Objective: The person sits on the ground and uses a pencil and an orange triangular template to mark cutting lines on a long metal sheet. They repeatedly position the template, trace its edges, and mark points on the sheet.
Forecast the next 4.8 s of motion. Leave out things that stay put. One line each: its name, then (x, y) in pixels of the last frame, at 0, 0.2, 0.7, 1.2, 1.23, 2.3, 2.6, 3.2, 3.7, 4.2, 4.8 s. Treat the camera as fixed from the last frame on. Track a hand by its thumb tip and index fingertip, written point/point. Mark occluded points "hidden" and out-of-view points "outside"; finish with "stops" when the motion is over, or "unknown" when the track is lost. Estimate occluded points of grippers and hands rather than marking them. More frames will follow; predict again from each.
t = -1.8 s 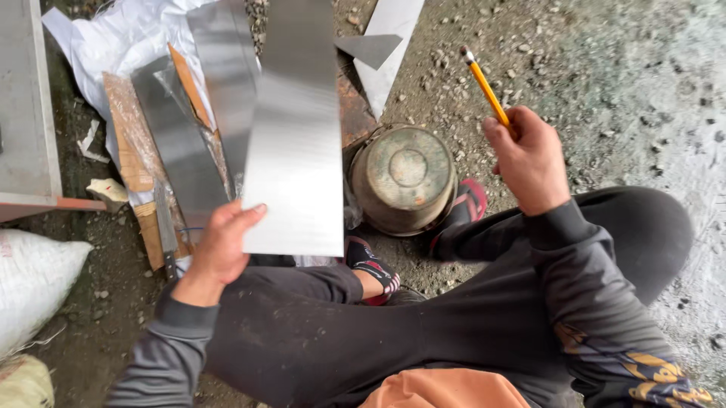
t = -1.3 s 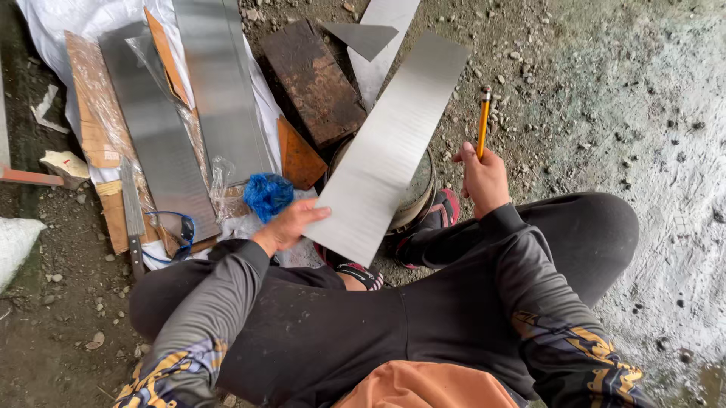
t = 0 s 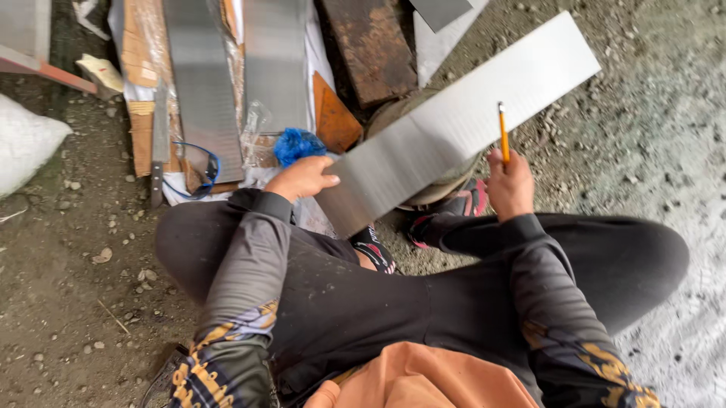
yellow pencil: (504, 136) (503, 130) (497, 129) (502, 141) (502, 142) (475, 188) (470, 189) (521, 158) (584, 135) (448, 165) (579, 139)
large orange triangular template: (337, 119) (337, 119) (337, 119) (342, 120) (343, 119) (305, 91) (368, 130) (444, 153) (423, 139) (411, 187) (518, 138)
smaller stained orange templates: (331, 119) (331, 119) (331, 119) (338, 122) (340, 120) (292, 115) (354, 147) (434, 160) (413, 148) (395, 191) (310, 123)
dirty metal pot: (422, 151) (422, 151) (422, 151) (422, 151) (422, 151) (421, 149) (423, 144) (451, 132) stops
left hand: (336, 179)/(333, 167) (338, 181)/(332, 168) (334, 127)/(322, 125) (353, 123)/(314, 109) (353, 121)/(314, 109) (291, 81)/(283, 73) (348, 109)/(345, 106) (438, 128)/(418, 127) (415, 117)/(397, 119) (380, 147)/(390, 153) (311, 102)/(291, 92)
right hand: (493, 148)/(494, 162) (492, 143)/(489, 156) (484, 135)/(482, 148) (490, 149)/(486, 163) (491, 151)/(486, 166) (465, 181)/(448, 182) (464, 175)/(441, 174) (512, 152)/(499, 153) (554, 145)/(543, 133) (434, 186)/(423, 188) (552, 155)/(544, 157)

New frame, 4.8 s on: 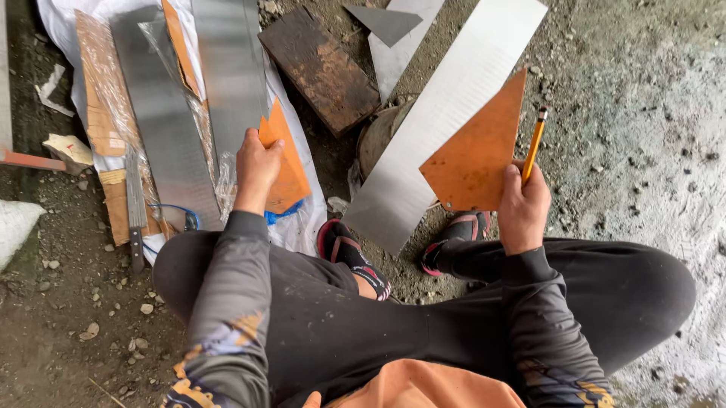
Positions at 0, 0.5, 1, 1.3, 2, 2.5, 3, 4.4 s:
long shiny metal sheet: (442, 119) (442, 119) (436, 112) (427, 128) (430, 113) (435, 110) (437, 103) (445, 96)
yellow pencil: (533, 147) (660, 149) (654, 157) (555, 163) (448, 181) (422, 189) (435, 173) (438, 170)
large orange triangular template: (479, 153) (576, 142) (628, 165) (512, 171) (421, 202) (414, 193) (413, 187) (419, 182)
smaller stained orange templates: (281, 164) (279, 193) stops
left hand: (280, 143)/(260, 135) (353, 162)/(345, 190) (382, 169)/(386, 186) (379, 174)/(374, 186) (382, 189)/(377, 195) (397, 213)/(388, 219) (398, 207)/(390, 191) (399, 206)/(393, 178)
right hand: (512, 165)/(506, 167) (613, 163)/(609, 160) (604, 185)/(601, 172) (541, 181)/(546, 192) (448, 198)/(454, 197) (436, 203)/(441, 188) (427, 197)/(447, 181) (431, 194)/(445, 169)

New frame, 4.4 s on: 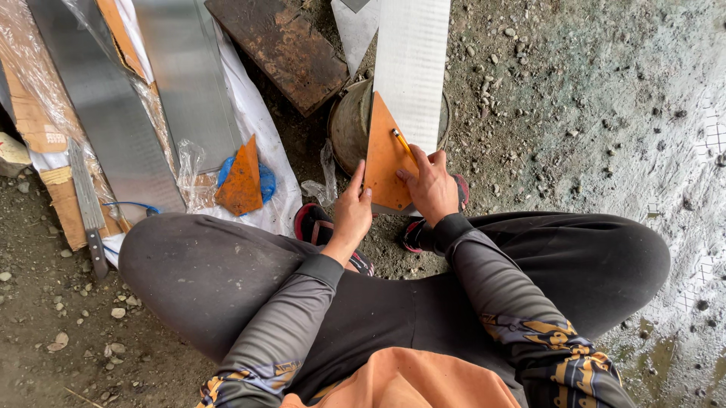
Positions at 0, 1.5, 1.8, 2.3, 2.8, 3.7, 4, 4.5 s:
yellow pencil: (406, 147) (405, 146) (405, 145) (406, 148) (406, 148) (406, 149) (410, 152) (438, 156)
large orange triangular template: (388, 161) (387, 158) (386, 156) (386, 158) (386, 157) (386, 158) (389, 159) (414, 160)
left hand: (369, 187)/(361, 158) (367, 199)/(366, 177) (367, 198)/(365, 176) (367, 197)/(366, 176) (367, 198)/(365, 177) (368, 199)/(366, 177) (370, 198)/(368, 177) (385, 201)/(386, 198)
right hand: (401, 172)/(413, 146) (401, 172)/(414, 147) (401, 172)/(413, 145) (402, 172)/(415, 147) (401, 172)/(415, 147) (400, 173)/(414, 148) (402, 172)/(418, 148) (424, 172)/(451, 178)

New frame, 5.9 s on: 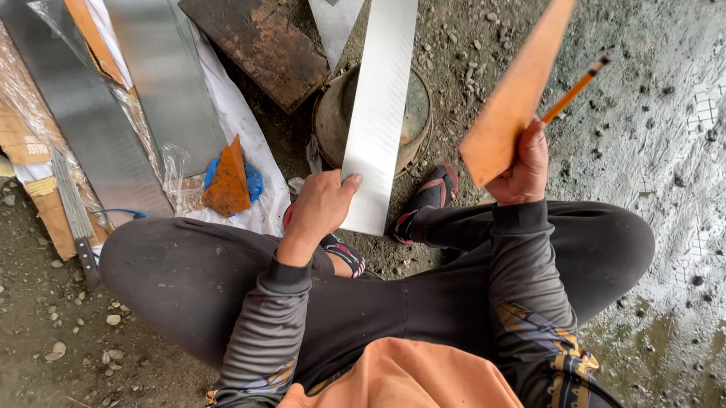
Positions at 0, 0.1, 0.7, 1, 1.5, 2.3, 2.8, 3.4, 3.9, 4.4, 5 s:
long shiny metal sheet: (382, 91) (382, 81) (377, 76) (372, 78) (366, 76) (378, 81) (392, 102) (406, 100) (399, 87) (398, 89) (396, 96)
yellow pencil: (573, 93) (561, 100) (455, 119) (524, 82) (539, 90) (448, 109) (474, 106) (402, 163) (408, 146) (408, 152) (386, 160)
large orange triangular template: (510, 102) (533, 116) (421, 131) (502, 96) (507, 91) (404, 123) (431, 120) (388, 169) (395, 154) (389, 156) (381, 160)
left hand: (359, 179)/(338, 194) (356, 177)/(337, 191) (347, 174)/(341, 170) (324, 153)/(318, 167) (311, 147)/(321, 172) (341, 165)/(336, 185) (345, 179)/(344, 195) (365, 209)/(367, 216) (378, 199)/(384, 198) (370, 196)/(377, 195) (367, 201)/(374, 203)
right hand: (535, 128)/(514, 124) (518, 134)/(498, 141) (452, 136)/(450, 147) (501, 116)/(485, 123) (515, 108)/(494, 112) (437, 138)/(434, 154) (465, 124)/(457, 142) (411, 178)/(432, 178) (420, 161)/(436, 158) (420, 170)/(434, 165) (391, 170)/(405, 139)

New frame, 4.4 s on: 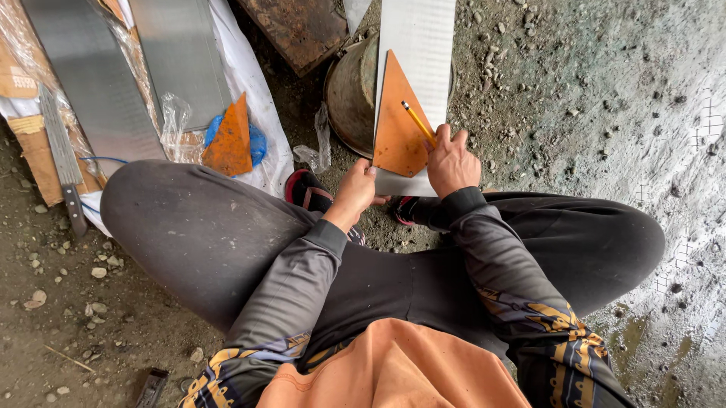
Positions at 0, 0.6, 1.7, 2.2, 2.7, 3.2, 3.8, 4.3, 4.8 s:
yellow pencil: (419, 122) (395, 128) stops
large orange triangular template: (399, 125) (391, 128) (389, 132) stops
left hand: (374, 165)/(380, 166) (370, 170)/(376, 174) (371, 176)/(361, 145) stops
right hand: (429, 142)/(444, 139) (400, 139)/(418, 108) (398, 143)/(414, 114) stops

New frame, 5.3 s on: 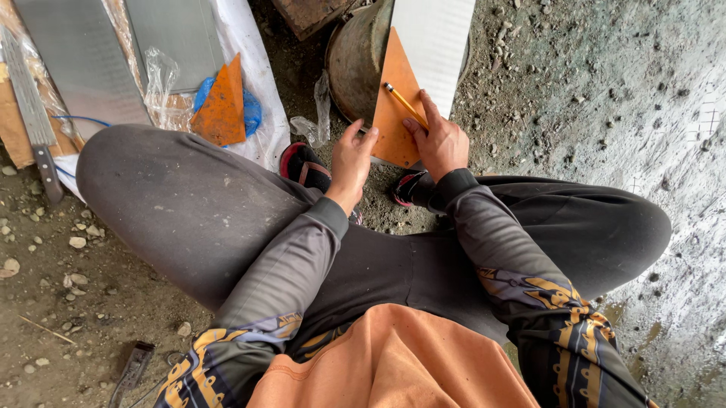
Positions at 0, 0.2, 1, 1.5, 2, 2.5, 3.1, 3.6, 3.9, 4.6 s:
yellow pencil: (406, 104) (404, 103) (449, 66) (446, 48) (428, 37) (439, 86) (478, 182) (461, 178) (464, 180) (420, 212)
left hand: (375, 132)/(361, 122) (389, 122)/(376, 120) (391, 111)/(385, 118) (392, 109)/(385, 115) (392, 110)/(387, 114) stops
right hand: (406, 122)/(426, 91) (404, 121)/(423, 90) (444, 90)/(440, 90) (423, 45)/(424, 35) (406, 33)/(417, 32) (420, 81)/(433, 78) (460, 173)/(471, 171) (447, 167)/(457, 165) (450, 166)/(460, 165) (400, 205)/(409, 203)

